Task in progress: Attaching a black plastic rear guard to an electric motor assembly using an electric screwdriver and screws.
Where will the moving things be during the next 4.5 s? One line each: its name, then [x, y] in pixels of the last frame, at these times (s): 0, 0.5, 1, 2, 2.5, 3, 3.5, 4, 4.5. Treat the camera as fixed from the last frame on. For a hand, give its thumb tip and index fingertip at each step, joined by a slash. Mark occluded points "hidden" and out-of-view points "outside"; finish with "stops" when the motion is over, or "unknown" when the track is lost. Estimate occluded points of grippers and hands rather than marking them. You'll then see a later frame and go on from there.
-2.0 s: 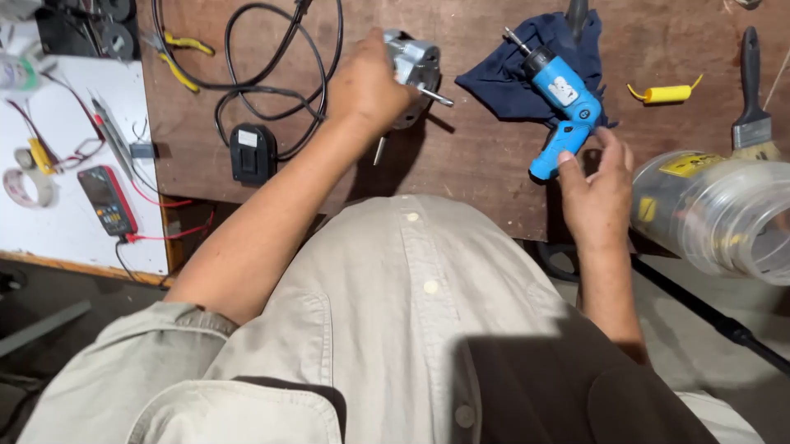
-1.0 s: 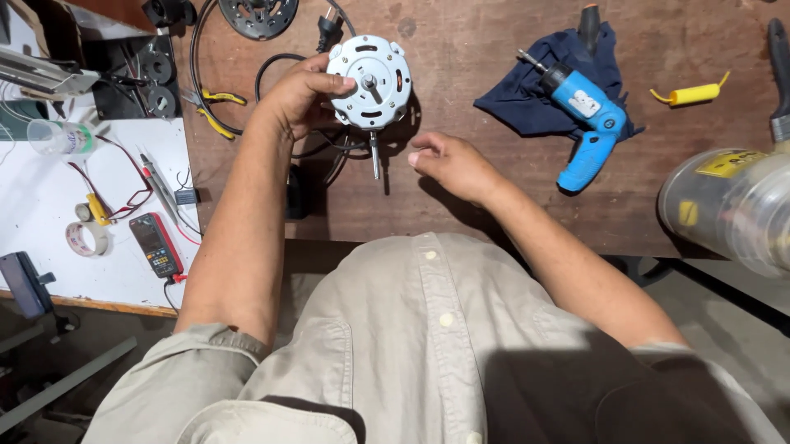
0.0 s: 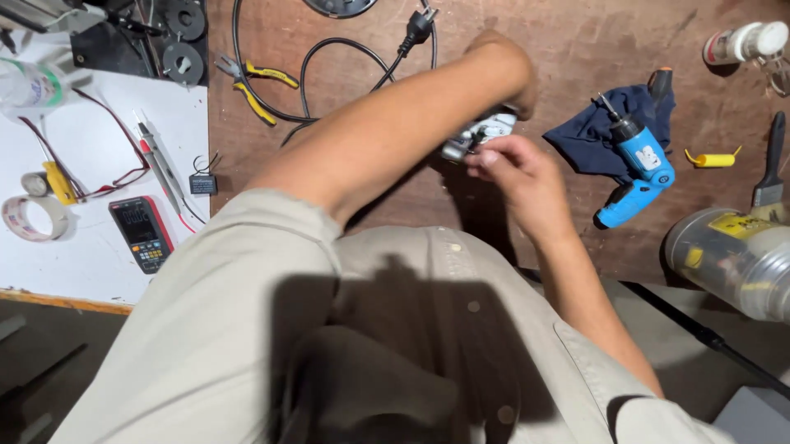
small silver screw: hidden hidden hidden hidden hidden hidden [374, 137] [426, 163] [482, 182]
left hand: [525, 110]/[504, 99] [555, 43]/[506, 63] [248, 60]/[252, 52] unknown
right hand: [481, 154]/[478, 151] [527, 144]/[528, 135] [553, 180]/[553, 172] [535, 198]/[532, 190] [533, 199]/[531, 190] [514, 201]/[510, 191] [386, 159]/[377, 128] [426, 168]/[420, 160] [483, 185]/[484, 185]

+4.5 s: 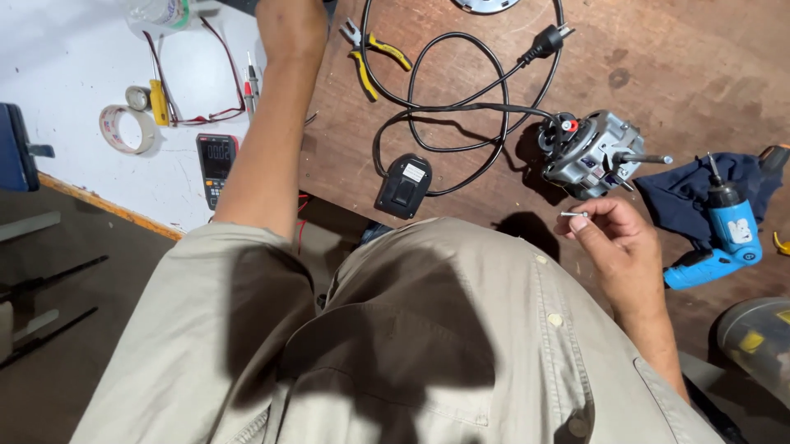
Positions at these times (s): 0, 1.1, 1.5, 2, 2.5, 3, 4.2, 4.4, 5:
small silver screw: [574, 215] [567, 228] [572, 227] [581, 205] [576, 193] [570, 190] hidden hidden hidden
left hand: [296, 7]/[302, 7] [564, 226]/[565, 215] [569, 224]/[567, 213] [560, 197]/[546, 211] [565, 181]/[563, 182] [563, 182]/[561, 184] [552, 174]/[558, 164] stops
right hand: [575, 218]/[575, 219] [580, 222]/[556, 234] [592, 218]/[566, 228] [582, 212]/[585, 211] [578, 200]/[579, 198] [573, 193]/[592, 199] [577, 205]/[574, 185] [575, 208]/[572, 185] [578, 219]/[573, 185]

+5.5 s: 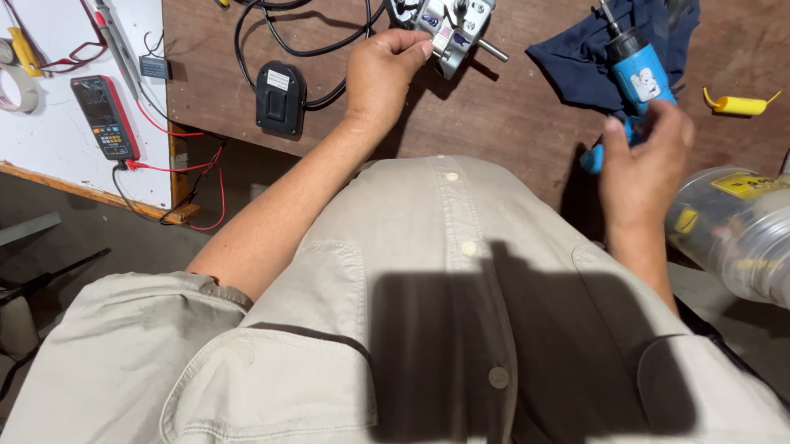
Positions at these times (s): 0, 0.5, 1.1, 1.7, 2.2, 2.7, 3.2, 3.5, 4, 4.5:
silver electric motor: [449, 25] [451, 31] [450, 36] [449, 39] [449, 41] stops
blue electric screwdriver: [644, 84] [655, 90] [550, 122] [544, 120] [545, 120] [544, 117] stops
left hand: [431, 45]/[435, 41] [433, 35]/[435, 39] [430, 31]/[430, 40] [429, 36]/[431, 44] [429, 36]/[430, 47] [430, 37]/[431, 46] [432, 37]/[433, 46] [432, 37]/[434, 49] [433, 37]/[435, 48] [402, 46]/[407, 54]
right hand: [616, 124]/[649, 107] [622, 127]/[635, 121] [555, 160]/[546, 139] [548, 156]/[540, 136] [547, 157]/[540, 144] [541, 153]/[534, 142] [538, 146]/[535, 141] [538, 145]/[534, 140] [539, 143]/[534, 139] [545, 145]/[538, 140]

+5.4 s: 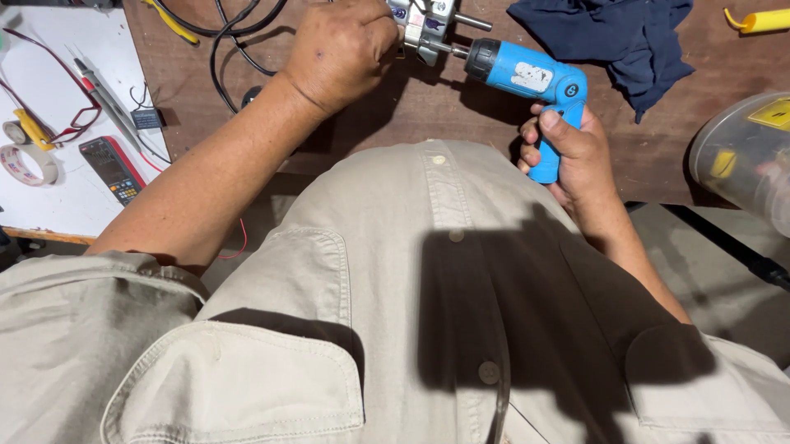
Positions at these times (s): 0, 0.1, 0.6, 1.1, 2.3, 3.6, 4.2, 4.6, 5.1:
silver electric motor: [422, 23] [425, 20] [425, 17] outside outside outside outside outside [425, 14]
blue electric screwdriver: [539, 78] [543, 76] [554, 67] [644, 36] outside stops
left hand: [377, 32]/[377, 47] [383, 30]/[380, 45] [388, 28]/[386, 50] [402, 56]/[401, 48] [340, 186]/[344, 168] [263, 163]/[270, 148] [260, 138]/[270, 118] [330, 40]/outside [359, 62]/[337, 66]
right hand: [541, 111]/[536, 109] [543, 111]/[538, 109] [552, 103]/[548, 103] [659, 76]/[621, 74] [472, 149]/[494, 107] [428, 168]/[473, 146] [478, 106]/[503, 82] outside [480, 20]/[483, 39]

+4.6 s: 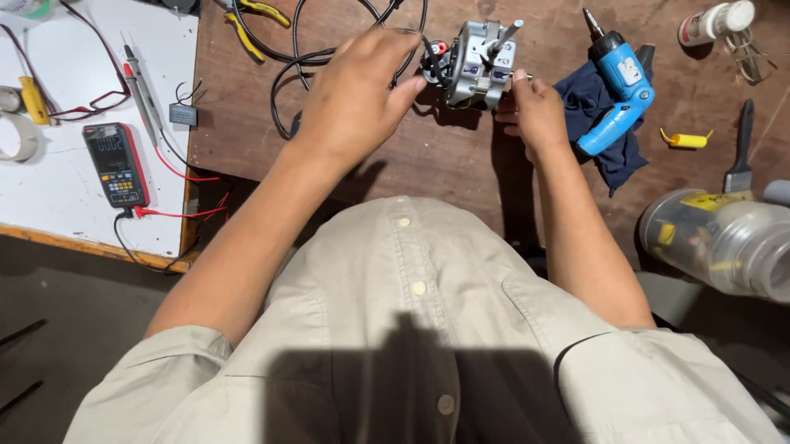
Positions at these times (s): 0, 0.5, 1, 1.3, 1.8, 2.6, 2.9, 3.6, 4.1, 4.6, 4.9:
silver electric motor: [476, 65] [467, 88] [490, 127] [476, 119] [444, 75] [431, 100] [446, 104] [447, 108] [456, 102] [461, 118] [472, 119]
black power cord with plug: [315, 52] [315, 52] [315, 52] [315, 52] [315, 52] [315, 52] [315, 52] [351, 95] [329, 92] stops
left hand: [418, 83]/[417, 39] [409, 111]/[391, 110] [461, 154]/[438, 92] [442, 148]/[426, 117] [416, 119]/[402, 97] outside outside outside [451, 111]/[461, 61] [458, 122]/[472, 82] [468, 119]/[470, 79]
right hand: [519, 71]/[510, 82] [501, 103]/[502, 117] [500, 153]/[510, 179] [493, 134]/[508, 150] [454, 64]/[464, 66] [448, 153]/[448, 138] [462, 160]/[464, 145] [459, 159]/[461, 146] [461, 158]/[464, 141] [620, 111]/[670, 100] [615, 114]/[649, 126]

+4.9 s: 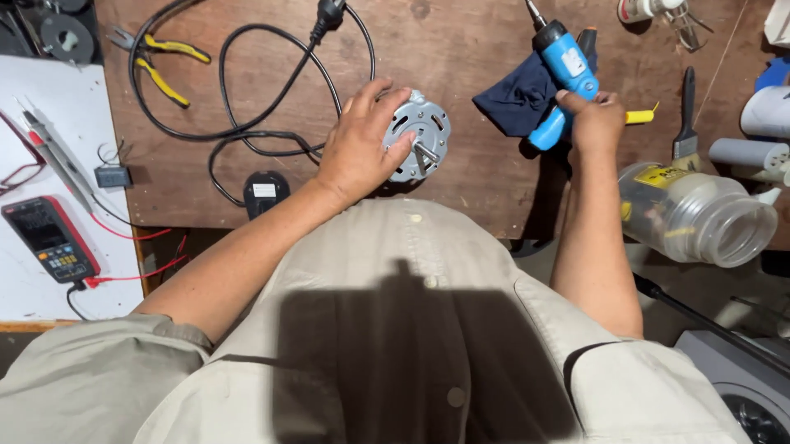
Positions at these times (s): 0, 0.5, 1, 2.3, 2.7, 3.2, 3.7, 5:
silver electric motor: [413, 139] [433, 141] [432, 139] [426, 148] [425, 148] [425, 147] [425, 148] [435, 121]
blue electric screwdriver: [571, 70] [574, 127] [543, 185] [546, 176] [541, 179] [535, 178] [536, 178] [540, 138]
left hand: [411, 135]/[406, 92] [437, 152]/[440, 106] [436, 132]/[428, 96] [421, 147]/[411, 105] [421, 147]/[410, 107] [421, 147]/[410, 106] [421, 147]/[409, 109] [437, 129]/[445, 89]
right hand: [560, 93]/[593, 101] [582, 151]/[580, 143] [552, 205]/[546, 188] [544, 207]/[546, 173] [537, 212]/[542, 186] [530, 212]/[543, 182] [532, 210]/[544, 184] [533, 169]/[535, 147]

